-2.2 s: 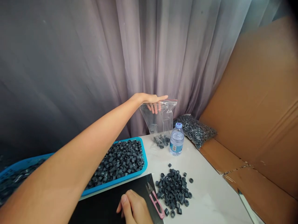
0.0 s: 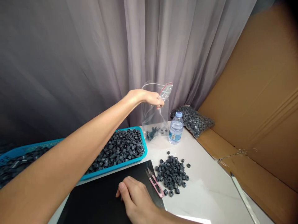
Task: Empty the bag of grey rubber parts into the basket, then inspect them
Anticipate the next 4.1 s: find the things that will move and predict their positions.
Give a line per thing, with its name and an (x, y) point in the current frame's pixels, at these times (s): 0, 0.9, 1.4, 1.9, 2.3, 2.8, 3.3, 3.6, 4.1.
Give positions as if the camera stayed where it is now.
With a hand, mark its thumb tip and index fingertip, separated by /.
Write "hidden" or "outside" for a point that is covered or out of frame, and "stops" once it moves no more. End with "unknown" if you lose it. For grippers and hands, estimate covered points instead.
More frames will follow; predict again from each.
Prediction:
large handful of grey rubber parts: hidden hidden hidden hidden (104, 145) (106, 138) (97, 160) (122, 200) (118, 208)
left hand: (162, 105)/(160, 104) (144, 99)/(142, 92) (121, 147)/(116, 131) (116, 148)/(115, 148) (111, 140)/(110, 144) (110, 134)/(109, 138) (106, 158)/(105, 161) (123, 204)/(122, 199) (123, 214)/(123, 195)
right hand: (122, 184)/(118, 197) (121, 186)/(118, 199) (117, 195)/(116, 210) (116, 201)/(115, 216) (116, 201)/(116, 217) (116, 202)/(117, 216) (122, 193)/(121, 208) (131, 184)/(129, 188) (130, 188)/(126, 194)

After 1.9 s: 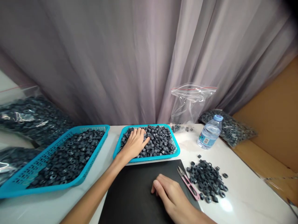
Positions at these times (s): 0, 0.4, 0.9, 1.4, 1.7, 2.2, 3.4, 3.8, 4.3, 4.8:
large handful of grey rubber parts: hidden (141, 131) (144, 125) (143, 142) (159, 183) (156, 188) (155, 199) stops
left hand: (150, 137)/(147, 136) (147, 128)/(144, 132) (147, 123)/(145, 126) (150, 142)/(147, 145) (160, 186)/(158, 182) (160, 195)/(160, 179) (157, 187)/(162, 180) (155, 181)/(156, 180) (156, 185)/(158, 177) (157, 185)/(157, 176)
right hand: (156, 182)/(154, 195) (156, 182)/(155, 195) (156, 183)/(155, 195) (161, 176)/(158, 190) (168, 171)/(164, 174) (166, 175)/(161, 179) (163, 190)/(162, 177) (165, 185)/(165, 174) stops

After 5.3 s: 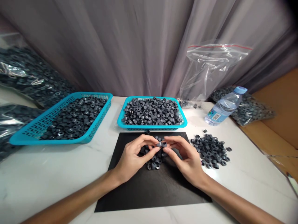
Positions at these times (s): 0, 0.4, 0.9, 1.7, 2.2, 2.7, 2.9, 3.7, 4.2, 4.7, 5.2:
left hand: (158, 149)/(157, 143) (157, 149)/(158, 144) (159, 150)/(160, 144) (157, 150)/(156, 146) (159, 155)/(161, 151) (161, 158)/(161, 150) (161, 156)/(161, 150) (160, 153)/(160, 150) (160, 154)/(162, 150) (166, 159)/(165, 153) (163, 155)/(167, 150)
right hand: (167, 151)/(165, 140) (167, 151)/(165, 139) (166, 146)/(163, 146) (201, 138)/(199, 136) (165, 157)/(163, 146) (166, 156)/(166, 143) (166, 155)/(167, 143) (167, 153)/(169, 141) (167, 156)/(167, 141) (166, 159)/(166, 145) (168, 155)/(164, 147)

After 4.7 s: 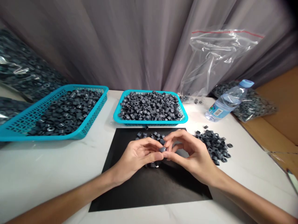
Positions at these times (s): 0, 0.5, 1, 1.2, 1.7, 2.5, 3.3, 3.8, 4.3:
grey rubber ring: (162, 150) (162, 147) (161, 148) (161, 148) (161, 148) (162, 149) (163, 149) (219, 134) hidden
left hand: (165, 156)/(164, 150) (162, 152)/(166, 146) (162, 152)/(165, 146) (162, 152)/(166, 145) (162, 152)/(166, 145) (163, 152)/(168, 146) (164, 155)/(166, 143) (152, 134)/(155, 138) (136, 169)/(135, 154)
right hand: (165, 156)/(165, 142) (167, 152)/(163, 144) (167, 153)/(164, 146) (167, 154)/(164, 146) (166, 152)/(164, 148) (166, 153)/(164, 144) (168, 152)/(165, 152) (219, 131)/(221, 133) (213, 138)/(219, 135)

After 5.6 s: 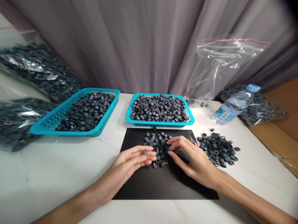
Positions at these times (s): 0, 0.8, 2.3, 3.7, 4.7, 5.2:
small bunch of grey rubber rings: (145, 153) (145, 153) (148, 168) (145, 165) (146, 164) (144, 164)
left hand: (150, 153)/(153, 149) (142, 162)/(155, 150) (161, 169)/(164, 165) (148, 152)/(154, 155) (148, 159)/(155, 157) (147, 149)/(154, 156)
right hand: (172, 154)/(170, 152) (170, 169)/(167, 171) (169, 168)/(166, 167) (173, 169)/(168, 168) (153, 167)/(142, 160) (156, 163)/(153, 156)

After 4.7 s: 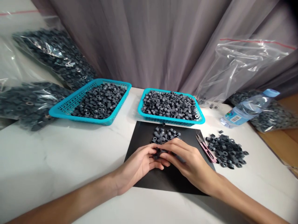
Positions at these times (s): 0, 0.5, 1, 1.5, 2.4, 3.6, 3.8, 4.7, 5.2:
small bunch of grey rubber rings: (156, 155) (154, 154) (150, 154) (148, 147) (156, 158) (141, 140) (140, 138) (154, 152) (154, 157)
grey rubber ring: hidden hidden hidden hidden hidden hidden (165, 155) (167, 148) (158, 156)
left hand: (158, 151)/(165, 149) (157, 141)/(164, 148) (157, 144)/(158, 152) (155, 139)/(151, 148) (160, 146)/(171, 157) (145, 132)/(147, 139) (151, 137)/(150, 141) (163, 150)/(162, 154) (158, 145)/(165, 154)
right hand: (164, 158)/(154, 150) (169, 153)/(165, 147) (200, 163)/(200, 162) (207, 154)/(208, 157) (177, 150)/(175, 152) (167, 156)/(162, 149) (168, 156)/(165, 155) (172, 153)/(170, 152) (165, 157)/(159, 154)

